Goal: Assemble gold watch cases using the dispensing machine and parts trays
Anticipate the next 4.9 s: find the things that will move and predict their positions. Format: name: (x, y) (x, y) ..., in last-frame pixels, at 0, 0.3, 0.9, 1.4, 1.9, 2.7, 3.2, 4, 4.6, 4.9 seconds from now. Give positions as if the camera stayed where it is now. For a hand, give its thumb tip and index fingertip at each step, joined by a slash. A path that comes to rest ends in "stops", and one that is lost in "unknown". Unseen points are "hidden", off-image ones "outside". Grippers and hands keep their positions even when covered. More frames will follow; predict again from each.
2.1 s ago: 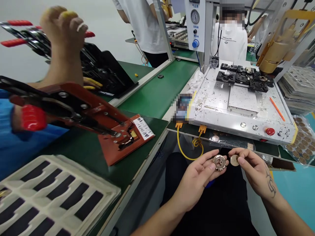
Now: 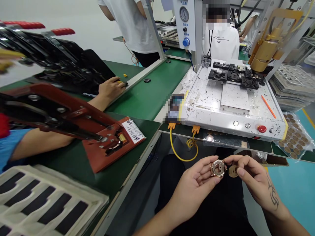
gold watch case: (219, 168) (218, 169) (217, 169) (217, 168) (218, 168) (217, 168) (218, 168) (213, 160) (200, 166) (186, 157)
round gold case back: (233, 171) (233, 171) (232, 170) (232, 169) (230, 168) (218, 170) (218, 169) (213, 161) (201, 167) (186, 157)
left hand: (222, 179)/(219, 158) (222, 180)/(220, 160) (223, 179)/(219, 160) (223, 179)/(219, 159) (213, 167)/(219, 158) (216, 167)/(221, 158) (216, 167)/(222, 159) (212, 165)/(207, 150) (201, 167)/(201, 168) (137, 169)/(135, 156)
right hand: (237, 168)/(239, 175) (237, 168)/(239, 174) (236, 167)/(238, 174) (236, 167)/(238, 173) (234, 164)/(236, 170) (221, 165)/(225, 172) (221, 165)/(225, 172) (215, 162)/(215, 164) (204, 173)/(196, 160) (190, 161)/(180, 155)

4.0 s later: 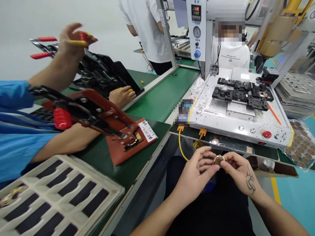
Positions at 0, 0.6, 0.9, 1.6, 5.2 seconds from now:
gold watch case: (219, 161) (206, 165) (195, 155) (150, 134) (129, 144)
round gold case back: (219, 161) (207, 166) (195, 156) (151, 134) hidden
left hand: (218, 164)/(213, 151) (208, 166)/(208, 167) (158, 159)/(156, 149) (46, 122)/(49, 129) (19, 178)/(11, 185)
right hand: (220, 162)/(221, 165) (210, 172)/(203, 159) (198, 160)/(190, 153) (145, 139)/(145, 133) unknown

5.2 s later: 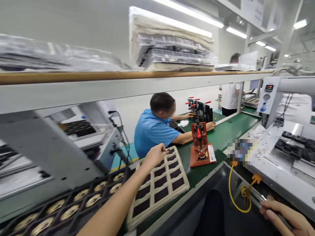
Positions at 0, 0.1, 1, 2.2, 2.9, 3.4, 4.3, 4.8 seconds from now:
gold watch case: hidden hidden outside outside (269, 171) (271, 202) (270, 207) (269, 203)
gold watch case: (167, 151) (188, 150) outside outside outside stops
left hand: (173, 150)/(170, 152) (190, 151)/(189, 152) outside outside (273, 176)/(273, 168) (268, 213)/(274, 206) stops

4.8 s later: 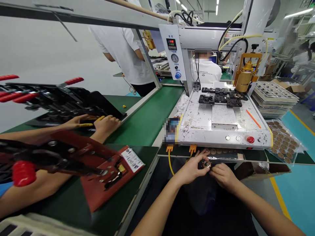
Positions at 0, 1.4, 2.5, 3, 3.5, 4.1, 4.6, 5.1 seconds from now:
gold watch case: (206, 164) (212, 175) (210, 179) (211, 180) stops
round gold case back: hidden (227, 169) (220, 178) (220, 183) (220, 188) (219, 182) (213, 184) (213, 182)
left hand: (208, 171)/(209, 164) (214, 177)/(213, 165) (207, 179)/(212, 169) (208, 180)/(213, 170) (208, 181)/(212, 170) (208, 182)/(213, 170) (209, 184)/(213, 171) (213, 187)/(216, 173)
right hand: (212, 174)/(209, 176) (228, 165)/(231, 170) (222, 174)/(227, 181) (221, 179)/(227, 186) (221, 184)/(227, 190) (220, 177)/(226, 185) (215, 179)/(222, 187) (216, 179)/(222, 184)

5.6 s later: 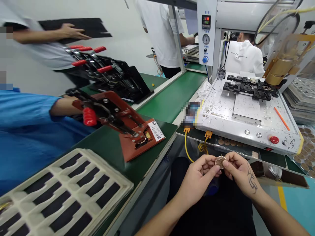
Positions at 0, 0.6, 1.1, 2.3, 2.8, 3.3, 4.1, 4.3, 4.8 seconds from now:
gold watch case: (141, 142) (141, 142) (141, 142) (71, 160) outside (55, 187) (146, 172) (148, 173) (150, 175)
round gold case back: hidden hidden hidden (59, 163) outside (31, 196) (135, 179) (137, 180) (139, 182)
gold watch case: (220, 162) (201, 167) (168, 141) (127, 143) (121, 148) stops
round gold case back: (220, 161) (200, 168) (163, 143) (123, 144) (112, 147) hidden hidden hidden hidden
red-handled toggle press lever: (90, 117) (90, 117) (95, 118) (61, 74) (11, 35) (59, 111) (42, 121) stops
left hand: (221, 166)/(219, 161) (204, 167)/(204, 165) (94, 98)/(77, 124) (77, 163)/(78, 158) outside (32, 206)/(58, 175) (117, 193)/(133, 172) (121, 194)/(135, 173) (126, 192)/(140, 173)
right hand: (223, 160)/(225, 164) (207, 173)/(198, 162) (176, 142)/(173, 132) (132, 145)/(132, 140) outside/(29, 69) (81, 142)/(55, 134) (140, 173)/(143, 175) (144, 172)/(145, 177) (146, 173)/(145, 182)

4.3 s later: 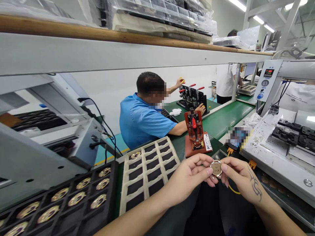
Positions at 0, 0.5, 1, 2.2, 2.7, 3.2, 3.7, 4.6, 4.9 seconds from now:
gold watch case: (217, 168) (218, 170) (218, 173) (223, 166) (226, 165) (227, 166) (226, 173) (232, 176) (232, 177)
round gold case back: (217, 168) (218, 170) (218, 173) (223, 167) (226, 165) (227, 166) (226, 173) (232, 177) (232, 177)
left hand: (217, 170)/(214, 164) (218, 171)/(217, 165) (219, 177)/(217, 169) (226, 171)/(219, 173) (229, 171)/(221, 176) (230, 173)/(223, 179) (230, 181)/(223, 187) (236, 183)/(230, 190) (237, 184)/(231, 190)
right hand: (221, 165)/(215, 170) (222, 167)/(217, 173) (223, 170)/(216, 173) (225, 169)/(219, 166) (232, 166)/(227, 160) (233, 165)/(227, 159) (232, 170)/(227, 165) (239, 174)/(233, 170) (240, 174)/(234, 171)

